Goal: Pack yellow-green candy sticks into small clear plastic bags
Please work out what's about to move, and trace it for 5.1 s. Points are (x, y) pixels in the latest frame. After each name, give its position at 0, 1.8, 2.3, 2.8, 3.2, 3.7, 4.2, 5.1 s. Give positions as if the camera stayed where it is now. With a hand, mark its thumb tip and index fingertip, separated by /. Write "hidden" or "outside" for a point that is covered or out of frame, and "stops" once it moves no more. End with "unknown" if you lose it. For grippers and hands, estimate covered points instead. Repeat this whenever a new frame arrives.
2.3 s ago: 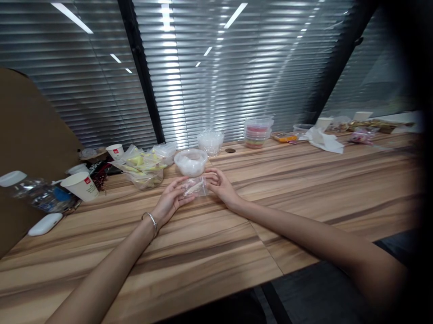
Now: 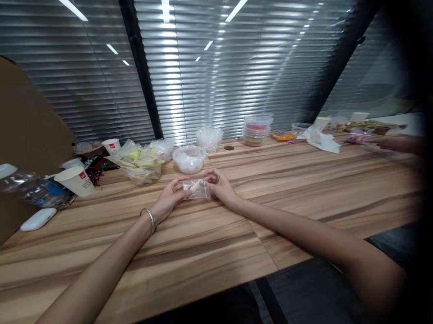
yellow-green candy stick: hidden hidden (262, 194) (207, 174) (204, 184) (200, 184) (198, 183) (193, 187)

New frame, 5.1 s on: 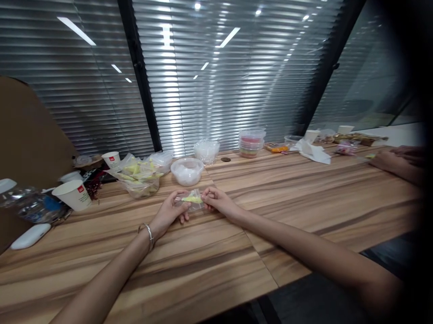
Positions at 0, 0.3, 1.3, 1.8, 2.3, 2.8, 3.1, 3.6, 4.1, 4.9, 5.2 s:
small clear plastic bag: (192, 200) (190, 197) (192, 205) (193, 205) (193, 208) (195, 207) (196, 211) (196, 205) (194, 202) (197, 208) (197, 205)
yellow-green candy stick: (191, 199) (190, 196) (191, 204) (191, 203) (191, 207) (192, 208) (193, 211) (191, 205) (192, 201) (196, 208) (195, 204)
left hand: (191, 203)/(189, 193) (188, 200)/(186, 191) (193, 207)/(193, 196) (194, 207)/(195, 197) (191, 202)/(193, 194) (192, 204)/(189, 202) (194, 206)/(189, 204) (194, 209)/(191, 199) (191, 201)/(189, 193) (191, 200)/(193, 199) (194, 202)/(195, 198)
right hand: (203, 196)/(204, 199) (204, 198)/(201, 196) (204, 211)/(196, 203) (204, 209)/(196, 201) (203, 211)/(195, 204) (200, 212)/(199, 205) (200, 213)/(200, 207) (201, 211)/(198, 204) (201, 202)/(196, 199) (200, 205)/(201, 204) (201, 205)/(201, 202)

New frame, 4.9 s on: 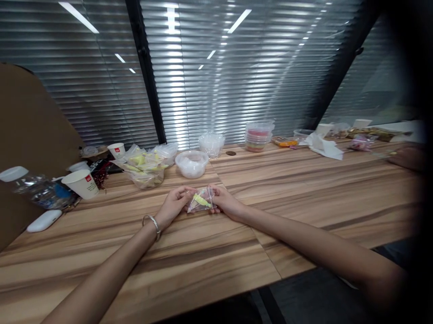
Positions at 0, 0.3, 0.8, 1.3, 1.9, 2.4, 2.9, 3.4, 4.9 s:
small clear plastic bag: (201, 200) (201, 198) (200, 195) (196, 193) stops
yellow-green candy stick: (200, 200) (199, 197) (198, 194) (193, 193) (194, 193) (194, 192) (195, 195) (196, 192) (191, 195)
left hand: (195, 192)/(198, 191) (198, 194)/(199, 191) (196, 194)/(195, 191) (192, 192)/(190, 188) (193, 192)/(192, 188) (192, 192)/(191, 189) (194, 193)/(193, 190) (191, 191)/(190, 187) (189, 190)/(187, 186)
right hand: (204, 198)/(205, 196) (205, 197)/(205, 195) (206, 194)/(206, 193) (205, 196)/(202, 199) (207, 193)/(202, 193) (208, 194)/(200, 187) (209, 195)/(204, 194) (210, 192)/(205, 191) (209, 186)/(210, 195)

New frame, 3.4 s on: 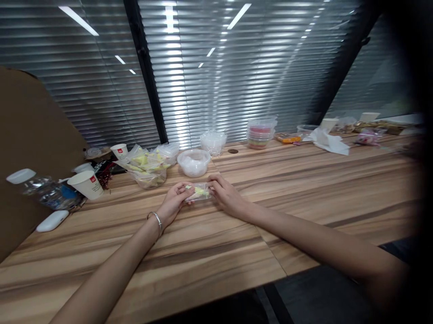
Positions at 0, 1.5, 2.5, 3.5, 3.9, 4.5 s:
left hand: (193, 189)/(192, 186) (192, 188)/(190, 184) (197, 196)/(194, 181) (198, 197)/(195, 186) stops

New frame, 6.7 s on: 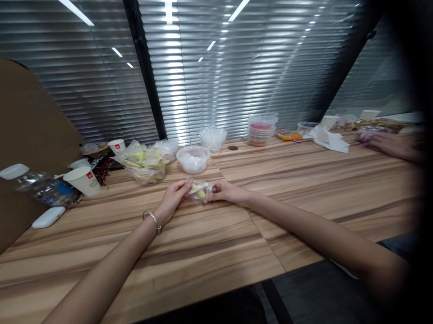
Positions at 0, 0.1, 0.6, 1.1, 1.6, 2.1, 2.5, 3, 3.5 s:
right hand: (208, 200)/(200, 194) (208, 200)/(200, 194) (204, 194)/(205, 198) (206, 204)/(205, 203) (205, 201)/(205, 202) (206, 200)/(207, 200) stops

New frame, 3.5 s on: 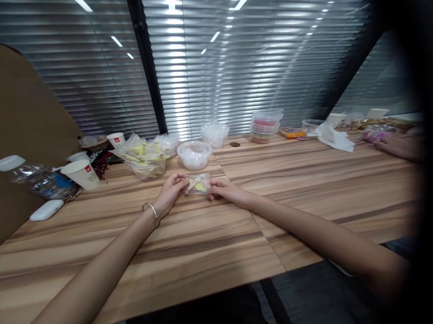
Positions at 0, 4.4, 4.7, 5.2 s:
left hand: (190, 180)/(188, 177) (194, 178)/(204, 168) (194, 183)/(192, 168) (189, 185)/(188, 172)

